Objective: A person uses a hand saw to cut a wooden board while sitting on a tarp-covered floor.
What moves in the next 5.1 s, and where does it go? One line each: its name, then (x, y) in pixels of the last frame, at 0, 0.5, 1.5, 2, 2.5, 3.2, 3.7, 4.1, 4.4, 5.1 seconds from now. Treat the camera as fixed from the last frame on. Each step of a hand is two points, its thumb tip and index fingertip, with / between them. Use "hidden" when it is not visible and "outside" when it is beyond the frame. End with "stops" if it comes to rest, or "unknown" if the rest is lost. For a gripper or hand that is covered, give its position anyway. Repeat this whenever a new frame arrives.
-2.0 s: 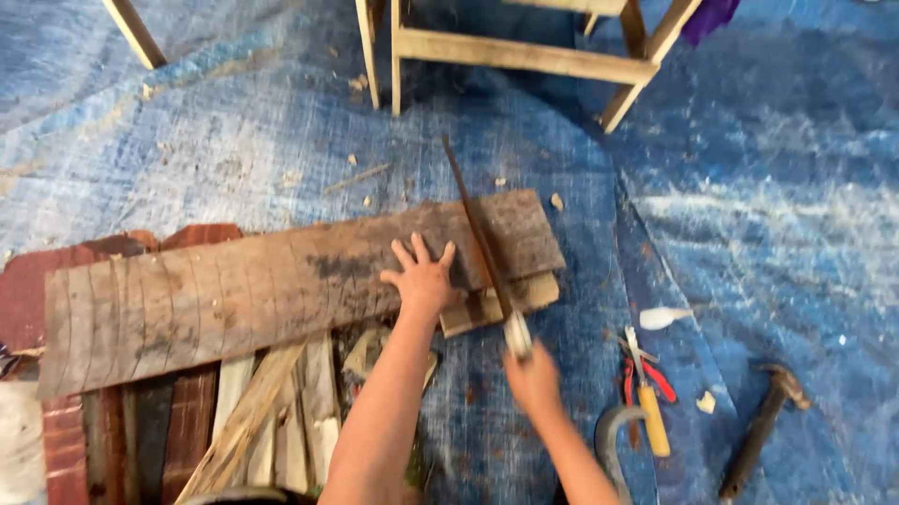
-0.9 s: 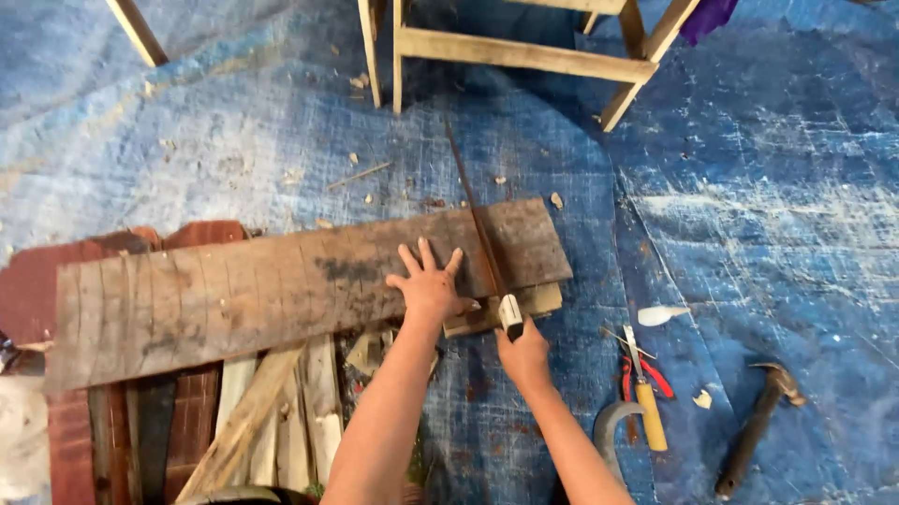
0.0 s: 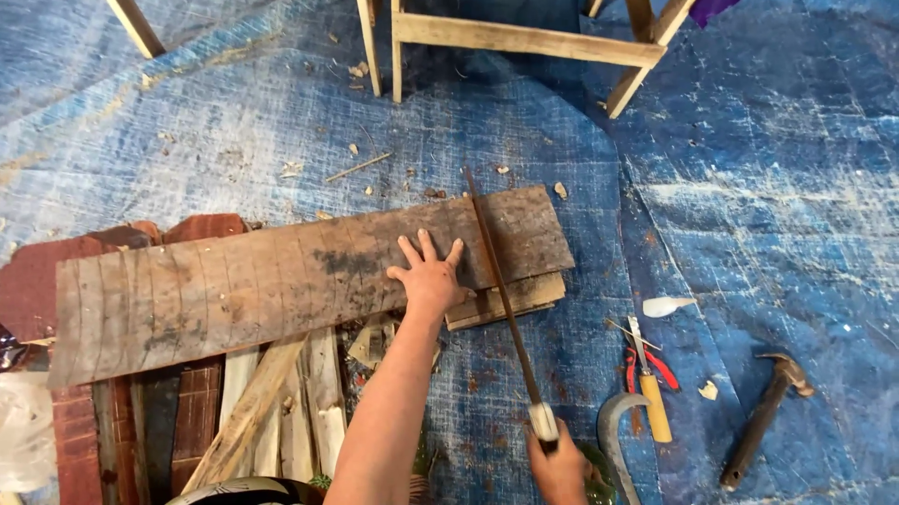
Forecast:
hand saw with white and black handle: (513, 330) (483, 230) (486, 228) (491, 236) (509, 288) (490, 236) (502, 277) (508, 293) (500, 257) (487, 239)
right hand: (529, 425)/(546, 410) (499, 318)/(515, 306) (508, 322)/(522, 312) (514, 333)/(526, 329) (531, 386)/(544, 371) (510, 334)/(528, 325) (525, 372)/(540, 354) (527, 396)/(540, 380) (514, 354)/(528, 342) (502, 324)/(515, 311)

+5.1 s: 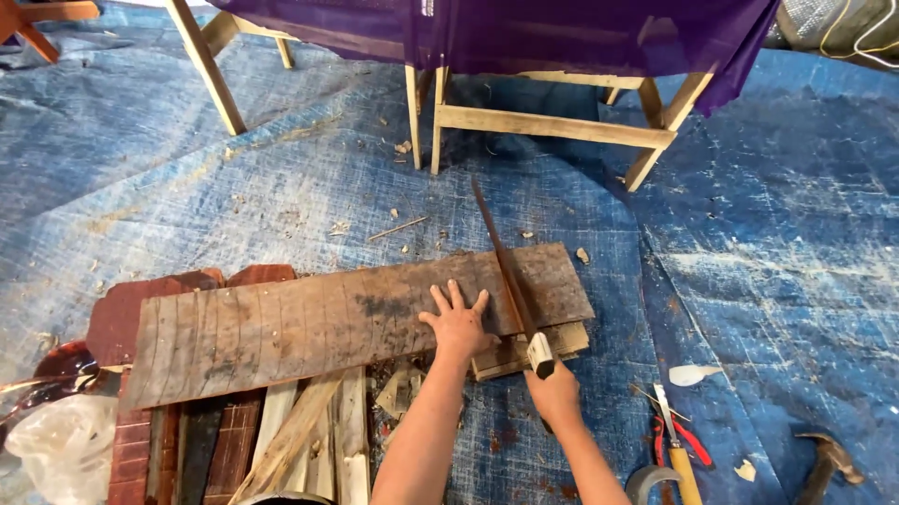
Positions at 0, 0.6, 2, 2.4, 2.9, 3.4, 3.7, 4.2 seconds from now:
hand saw with white and black handle: (515, 295) (514, 291) (521, 306) (523, 311) (537, 364) (544, 371) (517, 294) (525, 313)
right hand: (530, 378)/(542, 366) (533, 380)/(546, 368) (538, 410)/(548, 396) (541, 405)/(553, 402) (553, 474)/(572, 455) (555, 477)/(574, 455) (532, 384)/(544, 371) (544, 406)/(557, 400)

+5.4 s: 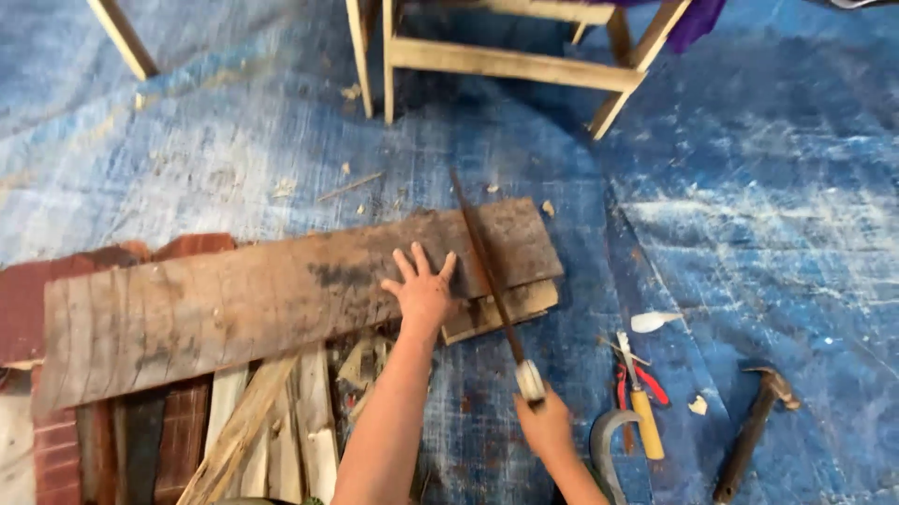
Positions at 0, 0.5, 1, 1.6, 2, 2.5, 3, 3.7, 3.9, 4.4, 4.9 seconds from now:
hand saw with white and black handle: (499, 302) (509, 318) (506, 311) (503, 311) (478, 244) (491, 260) (507, 310) (492, 275) (480, 244) (479, 242) (501, 298)
right hand: (519, 395)/(533, 379) (531, 431)/(546, 412) (523, 412)/(534, 392) (521, 411)/(530, 389) (498, 338)/(511, 331) (511, 360)/(520, 351) (527, 414)/(543, 397) (510, 371)/(521, 363) (501, 345)/(516, 333) (504, 339)/(515, 340) (522, 394)/(536, 378)

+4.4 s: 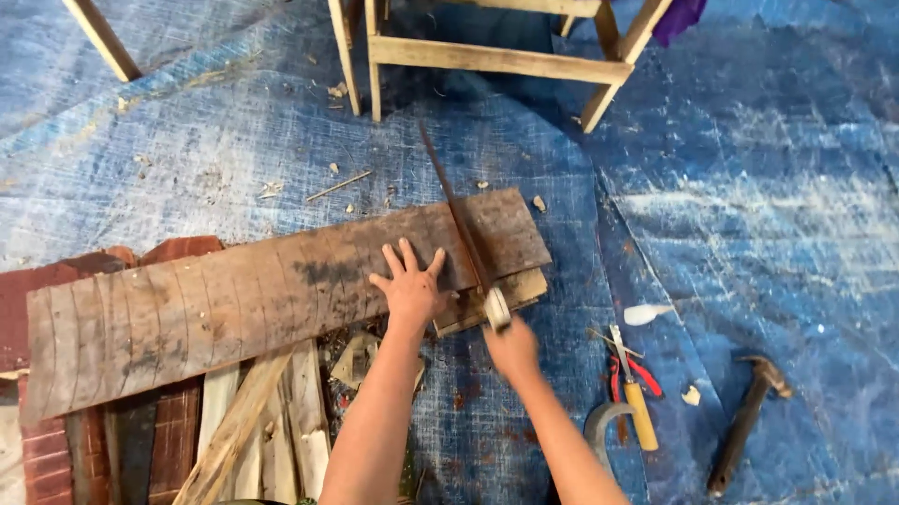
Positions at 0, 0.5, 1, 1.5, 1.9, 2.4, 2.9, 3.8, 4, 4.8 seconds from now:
hand saw with white and black handle: (466, 241) (488, 298) (501, 329) (489, 297) (466, 242) (491, 304) (497, 316) (479, 269) (465, 234) (499, 318)
right hand: (490, 339)/(502, 340) (508, 394)/(522, 377) (521, 445)/(536, 429) (506, 396)/(514, 378) (488, 336)/(507, 329) (512, 402)/(526, 386) (514, 424)/(528, 407) (503, 374)/(513, 368) (488, 342)/(498, 333) (513, 415)/(527, 397)

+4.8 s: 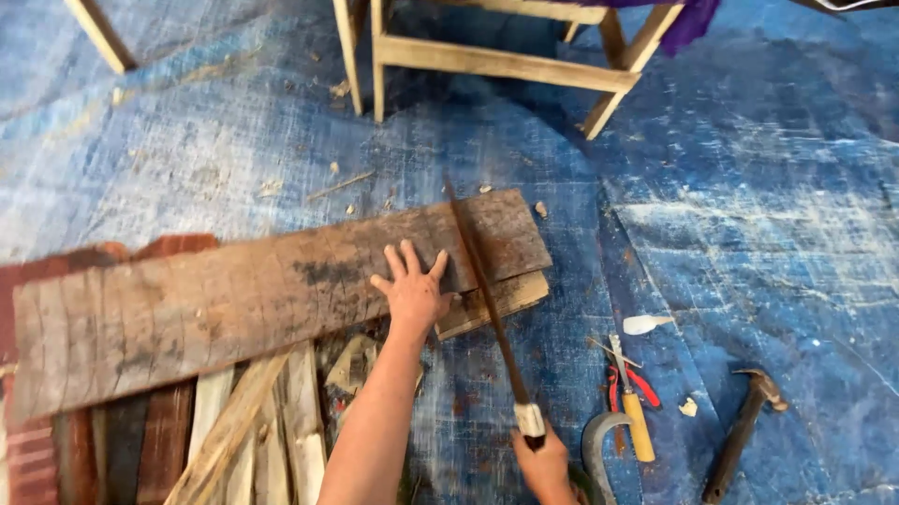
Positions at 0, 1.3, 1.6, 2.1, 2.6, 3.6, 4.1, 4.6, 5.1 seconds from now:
hand saw with white and black handle: (497, 327) (500, 325) (470, 247) (497, 324) (498, 323) (466, 247) (491, 312) (503, 338) (478, 271)
right hand: (513, 425)/(526, 407) (517, 429)/(527, 410) (491, 345)/(504, 343) (521, 426)/(534, 412) (520, 430)/(529, 410) (488, 345)/(503, 335) (510, 412)/(524, 395) (519, 443)/(534, 433) (498, 372)/(506, 357)

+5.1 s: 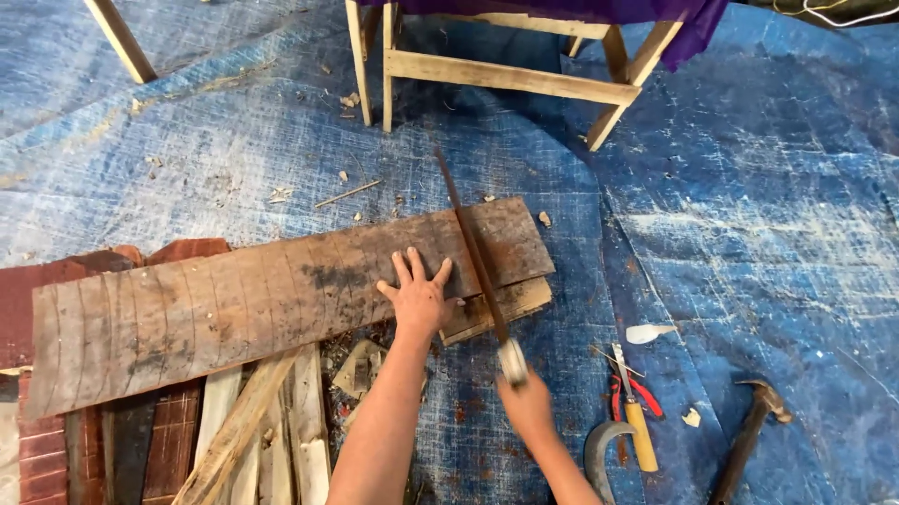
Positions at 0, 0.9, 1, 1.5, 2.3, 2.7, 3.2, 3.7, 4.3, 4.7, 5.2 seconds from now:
hand saw with white and black handle: (483, 278) (504, 334) (480, 270) (501, 335) (471, 258) (506, 347) (596, 328) outside (534, 271) (484, 305) (479, 305)
left hand: (452, 300)/(443, 260) (444, 299)/(446, 258) (443, 296)/(442, 257) (430, 296)/(444, 263) (436, 299)/(441, 259) (453, 300)/(448, 260) (442, 312)/(436, 274) (341, 274)/(328, 233) (423, 304)/(425, 272) (447, 294)/(440, 254) (429, 296)/(446, 257)
right hand: (501, 379)/(509, 364) (519, 436)/(536, 419) (503, 374)/(517, 366) (519, 448)/(532, 435) (496, 359)/(506, 352) (530, 464)/(545, 448) (611, 456)/(608, 472) outside (550, 387)/(569, 391) (503, 392)/(513, 378) (500, 401)/(510, 391)

